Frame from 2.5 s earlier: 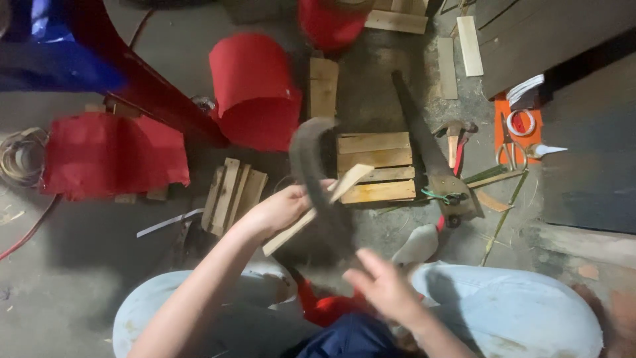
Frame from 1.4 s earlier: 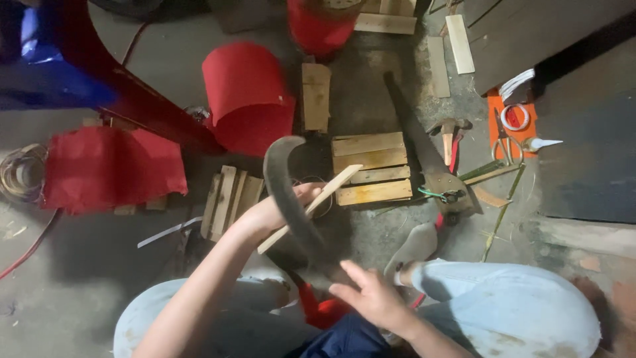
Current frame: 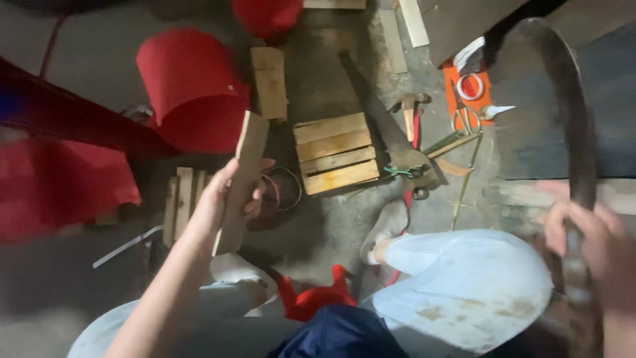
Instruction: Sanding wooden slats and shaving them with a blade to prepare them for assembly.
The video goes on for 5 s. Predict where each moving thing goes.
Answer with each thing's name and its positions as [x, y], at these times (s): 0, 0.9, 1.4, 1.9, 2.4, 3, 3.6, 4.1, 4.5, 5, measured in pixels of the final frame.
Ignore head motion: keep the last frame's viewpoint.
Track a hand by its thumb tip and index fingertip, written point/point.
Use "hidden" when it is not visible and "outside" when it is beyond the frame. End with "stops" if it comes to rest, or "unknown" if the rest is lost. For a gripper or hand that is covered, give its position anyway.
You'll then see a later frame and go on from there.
pale wooden slat: [241, 183] [254, 151] [244, 142] [242, 147] [240, 145] [288, 153] [284, 142] [305, 160] [301, 160] [295, 161]
curved sickle blade: [582, 164] [442, 170] stops
small red sandpaper piece: [263, 211] [263, 211] [257, 214] [282, 179] [266, 149] [331, 104] [301, 140] [331, 91] [322, 110] [304, 124]
left hand: [236, 161]/[273, 164] [257, 133]/[261, 128] [243, 128]/[234, 117] [228, 137]/[233, 129] [231, 138]/[231, 130] [279, 148]/[276, 139] [277, 135]/[277, 126] [294, 148]/[296, 138] [290, 146]/[296, 139] [284, 145]/[293, 142]
right hand: [557, 202]/[539, 212] [452, 185]/[454, 182] [268, 212]/[265, 206] [275, 153]/[268, 151] [271, 166]/[285, 180] [334, 135]/[343, 150] [316, 162]/[321, 171] [332, 132]/[333, 138] [329, 147]/[330, 153] [315, 160]/[310, 156]

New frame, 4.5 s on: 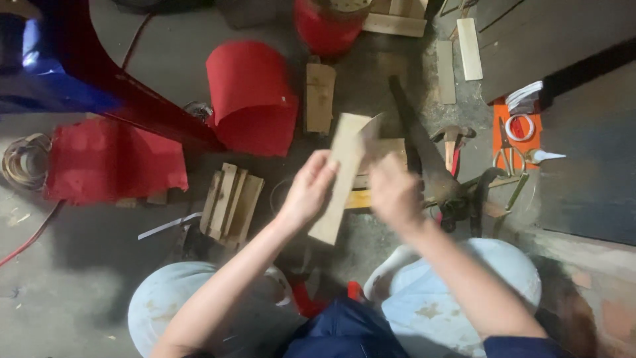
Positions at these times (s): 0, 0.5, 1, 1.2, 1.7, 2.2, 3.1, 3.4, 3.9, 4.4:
pale wooden slat: [341, 179] [334, 179] [327, 177] [330, 187] [330, 182] [329, 184] [327, 180] [326, 192] [336, 179] [320, 188]
small red sandpaper piece: [370, 139] [352, 151] [350, 145] [369, 133] [384, 114] [389, 113] [380, 112] [343, 161] [394, 106] [355, 147]
left hand: [333, 165]/[339, 159] [327, 163]/[336, 160] [321, 161]/[330, 159] [328, 170]/[339, 165] [325, 165]/[335, 162] [324, 168]/[337, 162] [325, 168]/[341, 179] [321, 167]/[342, 186] [325, 169]/[340, 174] [325, 170]/[336, 156]
right hand: [369, 171]/[368, 176] [353, 182]/[350, 177] [355, 179]/[352, 179] [365, 169]/[361, 169] [387, 144]/[383, 143] [386, 147]/[388, 150] [393, 139]/[387, 136] [358, 173]/[342, 162] [398, 130]/[393, 123] [364, 160]/[359, 149]

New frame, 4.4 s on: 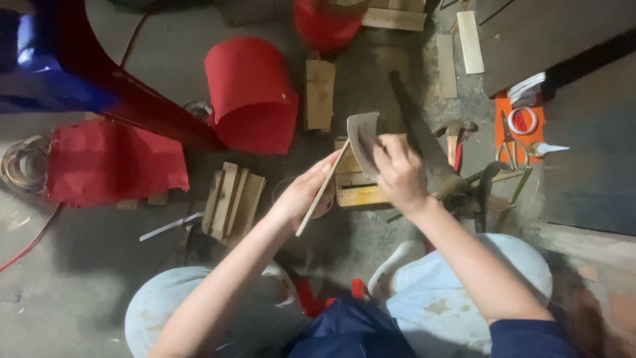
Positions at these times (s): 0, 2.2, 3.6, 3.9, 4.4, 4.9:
pale wooden slat: [324, 186] [308, 171] [326, 190] [324, 196] [342, 195] [357, 176]
small red sandpaper piece: [364, 142] [359, 309] [359, 157] [337, 171] [367, 170] [371, 161]
left hand: [330, 167]/[340, 153] [308, 157]/[319, 167] [325, 157]/[350, 180] [340, 171]/[336, 180] [359, 211]/[358, 198] [352, 222]/[353, 173]
right hand: [369, 156]/[364, 145] [385, 293]/[358, 281] [376, 165]/[359, 155] [373, 167]/[363, 145] [378, 152]/[386, 152] [365, 158]/[347, 160]

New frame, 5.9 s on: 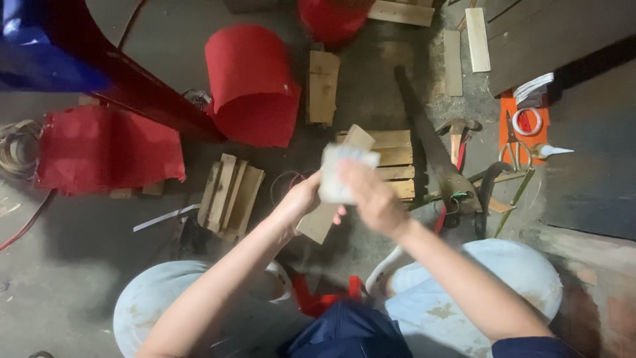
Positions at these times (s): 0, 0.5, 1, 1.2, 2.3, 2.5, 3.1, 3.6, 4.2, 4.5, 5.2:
pale wooden slat: [333, 189] [341, 193] [343, 182] [337, 175] [341, 172] [341, 177] [333, 192] [344, 181] [340, 174] [348, 171] [349, 166]
small red sandpaper piece: [347, 173] [389, 136] [383, 116] [335, 182] [340, 184] [399, 110] [373, 140] [401, 114] [406, 124] [390, 116] [375, 124]
left hand: [331, 164]/[349, 191] [341, 173]/[359, 194] [331, 175]/[350, 190] [326, 170]/[341, 183] [329, 174]/[337, 187] [336, 171]/[347, 183] [337, 177]/[341, 168] [341, 183]/[339, 168] [333, 179]/[339, 155] [345, 190]/[351, 157] [344, 165]/[342, 148]
right hand: [343, 190]/[343, 166] [382, 154]/[386, 140] [392, 146]/[385, 139] [358, 184]/[340, 168] [367, 179]/[346, 167] [409, 141]/[399, 119] [382, 155]/[365, 141] [416, 138]/[408, 122] [403, 148]/[400, 159] [400, 141]/[395, 125] [378, 148]/[365, 132]

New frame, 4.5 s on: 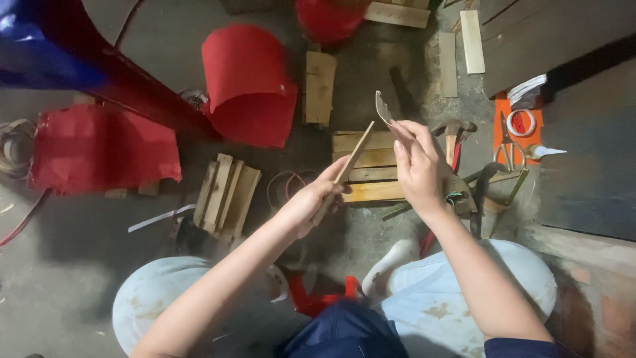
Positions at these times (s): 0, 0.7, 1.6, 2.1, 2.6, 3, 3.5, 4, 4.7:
pale wooden slat: [346, 171] [347, 167] [333, 168] [331, 159] [340, 172] [346, 177] [339, 172] [344, 164] [335, 161]
small red sandpaper piece: [388, 116] [373, 124] [343, 155] [330, 184] [371, 119] [391, 104] [352, 151] [416, 116] [387, 137]
left hand: [343, 190]/[349, 157] [342, 165]/[340, 148] [327, 167]/[326, 150] [326, 166]/[328, 151] [334, 174]/[334, 158] [337, 179]/[337, 163] [335, 182]/[338, 164] [332, 181]/[336, 158] [332, 180]/[332, 160]
right hand: [398, 141]/[393, 125] [376, 148]/[363, 133] [353, 170]/[341, 160] [344, 179]/[329, 174] [377, 149]/[367, 133] [397, 133]/[393, 130] [370, 160]/[355, 153] [410, 131]/[410, 121] [388, 146]/[387, 134]

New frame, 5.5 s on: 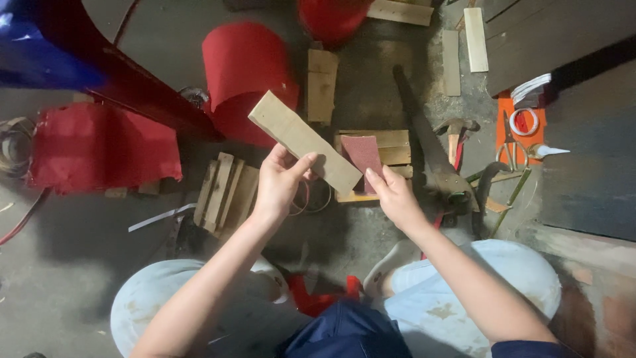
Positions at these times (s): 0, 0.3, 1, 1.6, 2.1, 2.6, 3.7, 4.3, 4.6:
pale wooden slat: [305, 142] [308, 145] [363, 195] [349, 159] [348, 156] [345, 166] [355, 167] [356, 167] [350, 176]
small red sandpaper piece: [363, 159] [369, 156] [399, 150] [414, 117] [351, 161] [392, 119] [362, 161] [361, 175] [383, 153]
left hand: [317, 155]/[309, 147] [321, 158]/[311, 148] [319, 217]/[325, 226] [333, 192]/[335, 197] [320, 159]/[341, 188] [323, 158]/[345, 190] [340, 177]/[344, 164] [341, 177]/[350, 172] [340, 178]/[349, 173]
right hand: [371, 171]/[363, 169] [359, 179]/[365, 161] [406, 166]/[406, 163] [414, 137]/[402, 121] [357, 172]/[347, 162] [393, 142]/[389, 142] [356, 167]/[395, 130] [363, 171]/[404, 128] [374, 162]/[422, 123]

